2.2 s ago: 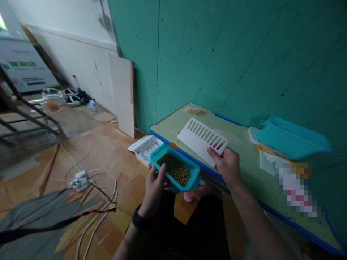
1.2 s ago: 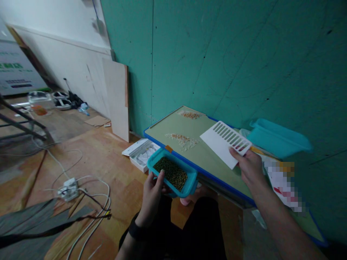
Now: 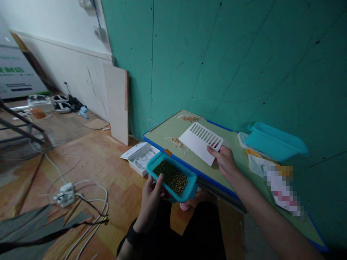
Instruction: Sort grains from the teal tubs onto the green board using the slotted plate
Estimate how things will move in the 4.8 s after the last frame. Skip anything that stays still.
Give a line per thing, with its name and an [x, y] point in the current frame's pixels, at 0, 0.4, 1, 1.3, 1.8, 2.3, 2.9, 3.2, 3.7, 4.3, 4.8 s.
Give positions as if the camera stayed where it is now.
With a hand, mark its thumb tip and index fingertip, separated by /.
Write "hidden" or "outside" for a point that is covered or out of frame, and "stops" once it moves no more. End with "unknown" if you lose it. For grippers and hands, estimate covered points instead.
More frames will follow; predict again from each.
small teal tub of beans: [172, 177] [169, 175] [167, 175] [167, 175] [164, 172] [164, 173] [161, 172] [158, 169] [158, 168] [168, 175] [179, 179]
white slotted plate: [201, 142] [196, 141] [192, 142] [189, 140] [187, 140] [185, 144] [184, 134] [181, 136] [180, 142] [197, 135] [199, 138]
left hand: [164, 175]/[162, 177] [161, 173]/[160, 175] [158, 172]/[158, 175] [158, 172]/[157, 175] [155, 170]/[153, 176] [155, 170]/[153, 173] [153, 167]/[149, 171] [150, 164]/[147, 169] [150, 161]/[148, 166] [159, 172]/[158, 177] [171, 178]/[168, 182]
right hand: [206, 146]/[207, 146] [201, 144]/[203, 145] [197, 145]/[199, 144] [194, 144]/[196, 142] [193, 144]/[195, 142] [191, 148]/[193, 148] [188, 139]/[190, 139] [185, 140]/[187, 140] [186, 147]/[187, 145] [203, 139]/[205, 138] [206, 142]/[207, 141]

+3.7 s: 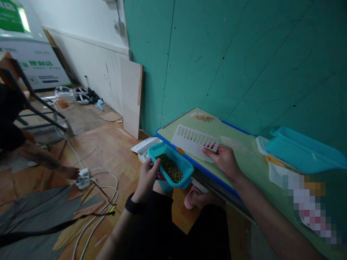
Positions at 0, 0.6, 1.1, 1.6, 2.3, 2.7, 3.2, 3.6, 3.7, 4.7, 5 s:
small teal tub of beans: [170, 166] [180, 174] [192, 180] stops
white slotted plate: [195, 142] [213, 136] [214, 139] [212, 139] [209, 140] [208, 140] [207, 141] [207, 141] [207, 141] [206, 144] [206, 145]
left hand: [163, 158]/[160, 163] [172, 171]/[169, 175] [184, 178]/[180, 181] stops
right hand: [202, 148]/[202, 146] [219, 140]/[221, 139] [222, 144]/[223, 143] [220, 144]/[220, 143] [218, 146]/[218, 144] [217, 145]/[216, 144] [216, 146]/[216, 144] [216, 147]/[215, 145] [216, 146]/[215, 145] [216, 149]/[213, 147] [216, 150]/[213, 147]

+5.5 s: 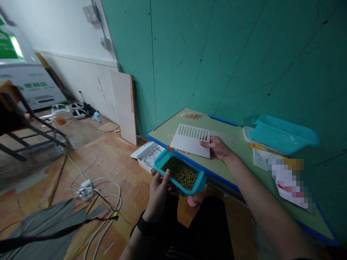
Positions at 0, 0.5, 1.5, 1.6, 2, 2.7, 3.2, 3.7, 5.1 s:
white slotted plate: [191, 140] [192, 143] [192, 144] [192, 144] [198, 139] [214, 152] [210, 159] [208, 154] [195, 154]
right hand: [199, 144]/[198, 142] [201, 146]/[201, 145] [200, 147]/[200, 146] [200, 148]/[200, 146] [207, 145]/[208, 144] [221, 159]/[221, 158] [217, 168]/[217, 166] [214, 163]/[214, 162] [203, 162]/[202, 159]

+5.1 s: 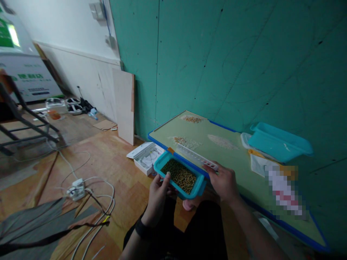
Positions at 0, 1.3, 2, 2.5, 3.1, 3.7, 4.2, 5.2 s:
small teal tub of beans: [179, 176] [180, 176] [179, 176] [179, 175] [180, 175] [180, 175] [180, 175] [169, 167]
white slotted plate: [196, 157] [204, 150] [197, 136] [220, 139] [191, 127] [185, 130] [184, 132] [179, 133]
left hand: [170, 173]/[169, 178] [171, 173]/[170, 177] [172, 173]/[170, 178] [171, 173]/[170, 178] [170, 173]/[169, 178] [170, 174]/[170, 179] [171, 173]/[170, 178] [162, 163]/[159, 170]
right hand: [205, 165]/[203, 162] [207, 156]/[208, 162] [200, 142]/[200, 143] [222, 144]/[224, 146] [196, 129]/[198, 130] [191, 133]/[193, 132] [190, 134]/[191, 133] [185, 135]/[187, 134]

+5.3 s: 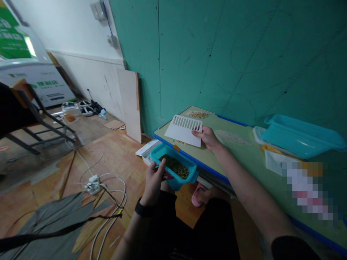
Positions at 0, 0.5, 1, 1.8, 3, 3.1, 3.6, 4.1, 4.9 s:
white slotted plate: [184, 130] [184, 131] [183, 131] [180, 133] [200, 148] [199, 148] [193, 147] [184, 144] [195, 146]
left hand: [167, 160]/[164, 167] [167, 161]/[164, 168] [168, 162]/[165, 168] [167, 163]/[165, 169] [164, 163]/[162, 169] [164, 163]/[162, 169] [162, 161]/[160, 167] [158, 158]/[156, 163] [163, 159]/[162, 165]
right hand: [190, 132]/[193, 130] [189, 133]/[192, 132] [189, 133]/[191, 132] [186, 135]/[187, 133] [203, 155]/[207, 154] [202, 155]/[205, 156] [196, 153]/[200, 154] [189, 151]/[192, 153] [200, 153]/[203, 151]

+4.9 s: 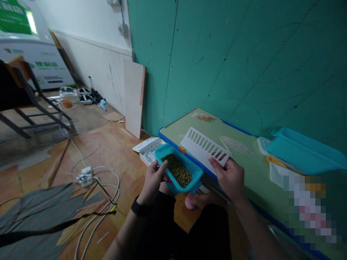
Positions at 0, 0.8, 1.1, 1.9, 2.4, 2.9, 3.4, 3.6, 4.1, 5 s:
white slotted plate: [204, 150] [205, 152] [215, 152] [206, 149] [203, 152] [169, 140] [182, 141] [186, 142] [208, 136] [197, 137]
right hand: [210, 158]/[211, 157] [211, 162]/[212, 161] [219, 160]/[221, 159] [211, 158]/[213, 156] [209, 162]/[211, 161] [181, 153]/[176, 147] [189, 154]/[184, 146] [197, 158]/[191, 149] [214, 139]/[215, 140] [203, 141]/[204, 141]

